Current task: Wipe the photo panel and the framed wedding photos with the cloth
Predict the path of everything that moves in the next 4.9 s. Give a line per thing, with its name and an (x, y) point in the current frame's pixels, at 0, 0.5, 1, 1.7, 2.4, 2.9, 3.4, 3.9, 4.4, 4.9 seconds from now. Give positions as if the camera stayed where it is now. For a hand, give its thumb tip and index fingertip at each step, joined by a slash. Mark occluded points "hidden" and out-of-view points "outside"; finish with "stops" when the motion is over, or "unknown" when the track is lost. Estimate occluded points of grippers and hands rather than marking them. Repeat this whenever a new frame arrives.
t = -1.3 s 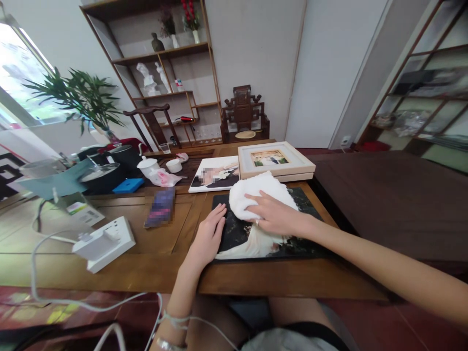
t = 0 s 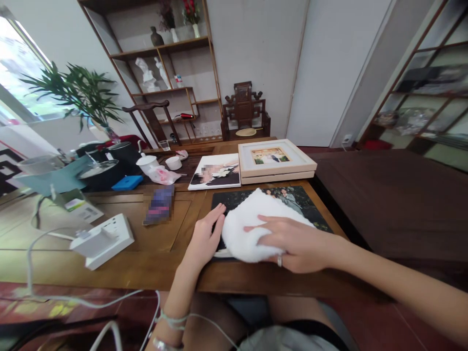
white fluffy cloth: (257, 223) (236, 192) (297, 193) (301, 215) (301, 236) (289, 201) (285, 207) (275, 241) (268, 190) (262, 206)
right hand: (271, 254)/(255, 257) (219, 196)/(215, 195) (289, 199)/(281, 200) (294, 234)/(286, 231) (319, 273)/(296, 270) (286, 221)/(274, 220) (283, 225)/(272, 221) (281, 287)/(265, 281) (267, 215)/(252, 210) (266, 235)/(248, 231)

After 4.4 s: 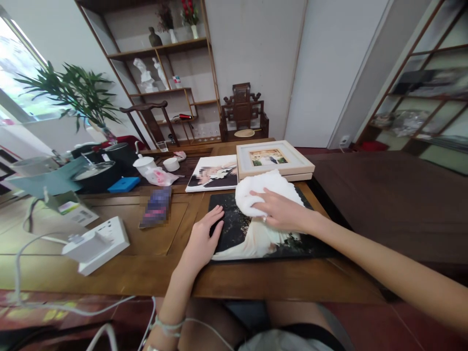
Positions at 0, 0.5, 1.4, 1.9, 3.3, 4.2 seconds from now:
white fluffy cloth: (266, 192) (260, 209) (259, 206) (264, 231) (239, 195) (301, 237)
right hand: (265, 217)/(250, 213) (265, 239)/(246, 235) (255, 234)/(242, 229) (261, 275)/(244, 267) (218, 198)/(218, 199) (322, 278)/(300, 278)

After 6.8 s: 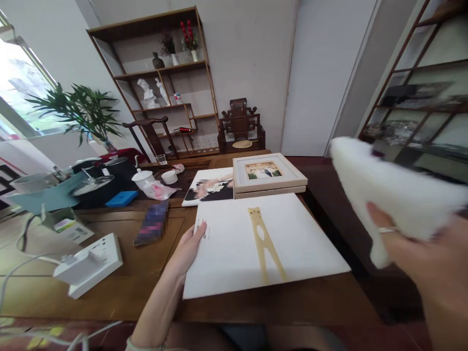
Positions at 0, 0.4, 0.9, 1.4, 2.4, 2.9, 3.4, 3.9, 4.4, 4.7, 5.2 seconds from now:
white fluffy cloth: (391, 193) (304, 233) (300, 232) (298, 231) (288, 209) (306, 250) (286, 212) (284, 214) (268, 249) (257, 215) (252, 220)
left hand: (208, 223)/(212, 223) (209, 223)/(212, 224) (225, 234)/(207, 224) (219, 232)/(213, 219) (214, 234)/(216, 221) (213, 233)/(217, 221) (213, 234)/(219, 221) (214, 234)/(218, 221) (213, 233)/(219, 221) (214, 234)/(220, 221) (211, 236)/(218, 222)
right hand: (355, 214)/(376, 216) (309, 254)/(307, 271) (305, 256)/(298, 270) (304, 255)/(296, 268) (289, 232)/(271, 227) (326, 297)/(300, 295) (291, 239)/(272, 234) (283, 235)/(263, 228) (274, 295)/(254, 292) (259, 242)/(240, 239) (256, 250)/(235, 245)

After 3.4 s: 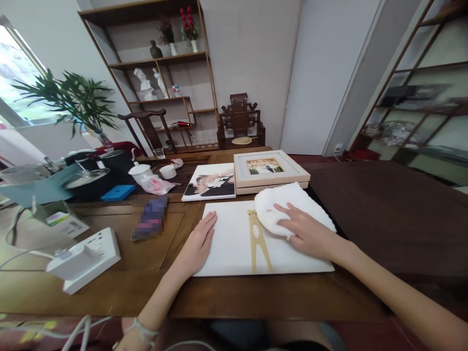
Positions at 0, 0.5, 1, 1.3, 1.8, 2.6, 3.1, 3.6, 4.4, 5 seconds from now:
white fluffy cloth: (290, 208) (287, 210) (271, 244) (260, 211) (255, 216) (249, 212) (249, 242) (227, 204) (285, 205) (303, 240)
right hand: (295, 235)/(275, 229) (286, 231)/(265, 223) (277, 290)/(257, 288) (261, 238)/(242, 235) (260, 245)/(238, 241) (245, 237)/(231, 232) (263, 273)/(253, 282) (217, 215)/(211, 216) (288, 224)/(274, 220) (333, 279)/(301, 279)

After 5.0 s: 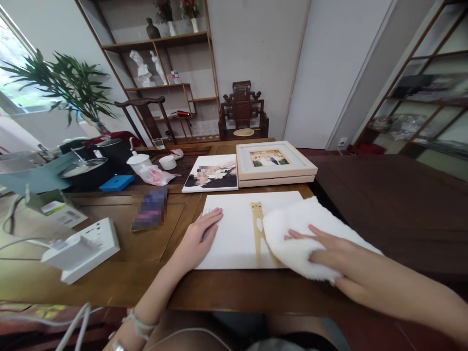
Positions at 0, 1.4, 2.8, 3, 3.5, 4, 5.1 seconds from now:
white fluffy cloth: (311, 235) (294, 245) (268, 214) (277, 256) (254, 204) (253, 210) (236, 240)
left hand: (218, 225)/(227, 217) (218, 226)/(226, 216) (218, 226)/(226, 216) (218, 226)/(227, 217) (217, 225)/(226, 216) (217, 224)/(226, 213) (207, 219)/(217, 204)
right hand: (343, 277)/(308, 276) (318, 283)/(288, 283) (273, 248)/(250, 244) (281, 304)/(258, 297) (250, 235)/(233, 227) (253, 239)/(235, 234) (243, 279)/(224, 283)

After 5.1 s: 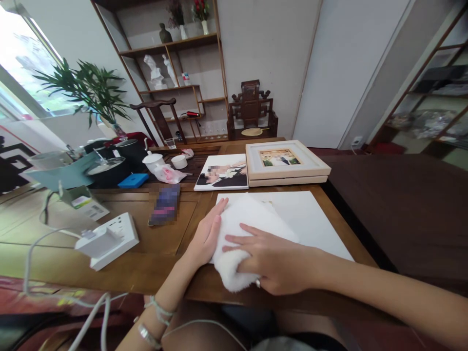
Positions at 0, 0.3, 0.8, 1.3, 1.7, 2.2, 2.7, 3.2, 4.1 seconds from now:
white fluffy cloth: (249, 237) (266, 215) (256, 198) (283, 199) (305, 199) (322, 229) (317, 217) (307, 204) (293, 197)
left hand: (220, 215)/(229, 202) (230, 221)/(236, 214) (229, 222)/(236, 212) unknown
right hand: (256, 274)/(238, 277) (274, 241)/(264, 244) (250, 206)/(241, 208) unknown

